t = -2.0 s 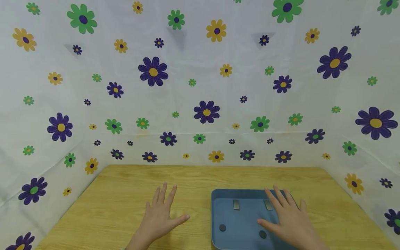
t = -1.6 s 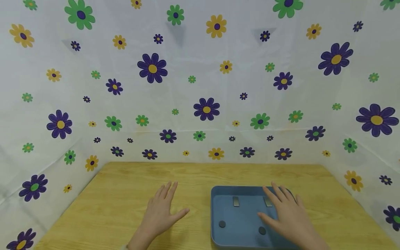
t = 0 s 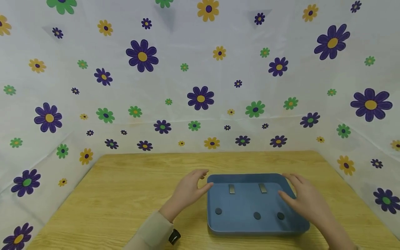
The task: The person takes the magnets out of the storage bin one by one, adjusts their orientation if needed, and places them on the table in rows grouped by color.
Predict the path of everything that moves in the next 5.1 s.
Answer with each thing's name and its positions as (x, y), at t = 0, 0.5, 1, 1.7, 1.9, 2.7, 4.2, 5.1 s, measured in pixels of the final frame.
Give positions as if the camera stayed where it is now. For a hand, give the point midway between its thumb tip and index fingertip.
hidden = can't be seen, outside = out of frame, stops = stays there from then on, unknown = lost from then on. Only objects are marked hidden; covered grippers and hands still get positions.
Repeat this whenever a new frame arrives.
silver rectangular magnet: (232, 189) (232, 189) (232, 189) (232, 189) (232, 188) (233, 189) (235, 192) (210, 181)
left hand: (212, 175) (226, 172) (231, 179) (231, 184) (232, 186) (234, 189) (236, 191) (210, 180)
right hand: (279, 182) (282, 182) (281, 189) (285, 195) (285, 196) (290, 197) stops

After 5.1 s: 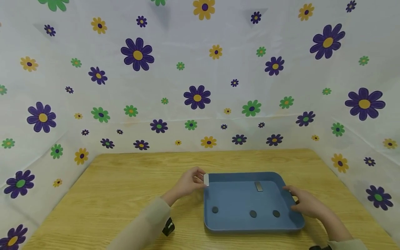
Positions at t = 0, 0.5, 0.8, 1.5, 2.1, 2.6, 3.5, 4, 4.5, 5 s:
silver rectangular magnet: (206, 180) (195, 182) (194, 186) (194, 187) stops
left hand: (207, 179) (196, 181) (196, 185) (195, 187) (195, 188) (196, 184) (225, 170) (240, 166) (251, 168) (256, 176)

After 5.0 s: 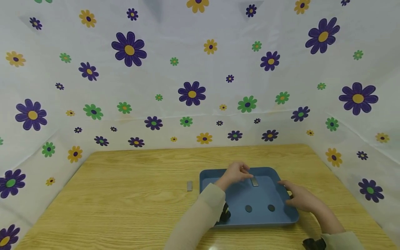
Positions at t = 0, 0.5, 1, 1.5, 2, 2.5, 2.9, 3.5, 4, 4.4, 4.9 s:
silver rectangular magnet: (254, 182) (254, 182) (255, 181) (255, 183) (256, 188) (257, 189) (261, 186) (252, 169) (233, 167) (217, 166) (188, 167)
left hand: (251, 172) (256, 178) (258, 181) (257, 185) (257, 187) (257, 189) (261, 185) (252, 168) (233, 165) (218, 165) (190, 166)

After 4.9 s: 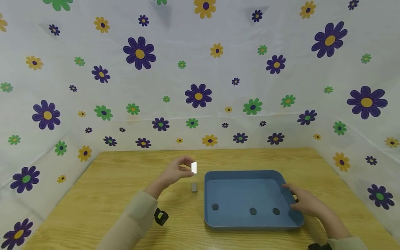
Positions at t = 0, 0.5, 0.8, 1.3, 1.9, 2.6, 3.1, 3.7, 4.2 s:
silver rectangular magnet: (194, 167) (177, 170) (171, 171) (167, 178) (166, 183) (165, 185) stops
left hand: (196, 167) (180, 170) (174, 171) (169, 176) (169, 182) (169, 184) (169, 185) (169, 185) (170, 181)

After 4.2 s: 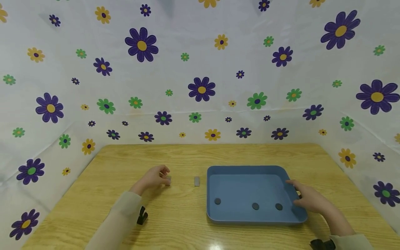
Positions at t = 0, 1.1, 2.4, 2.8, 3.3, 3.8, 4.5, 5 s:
left hand: (172, 176) (203, 176) (222, 189) (219, 194) (218, 199) stops

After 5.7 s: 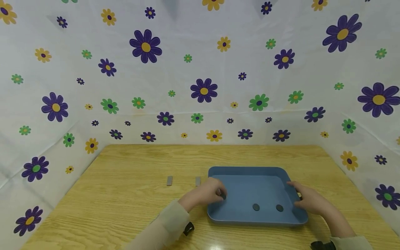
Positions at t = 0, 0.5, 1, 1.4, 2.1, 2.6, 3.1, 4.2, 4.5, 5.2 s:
black round magnet: (223, 196) (212, 184) (198, 188) (196, 195) (199, 199) stops
left hand: (225, 195) (215, 183) (201, 187) (199, 194) (200, 199) (200, 199) (201, 197) (221, 179) (231, 181) (248, 186)

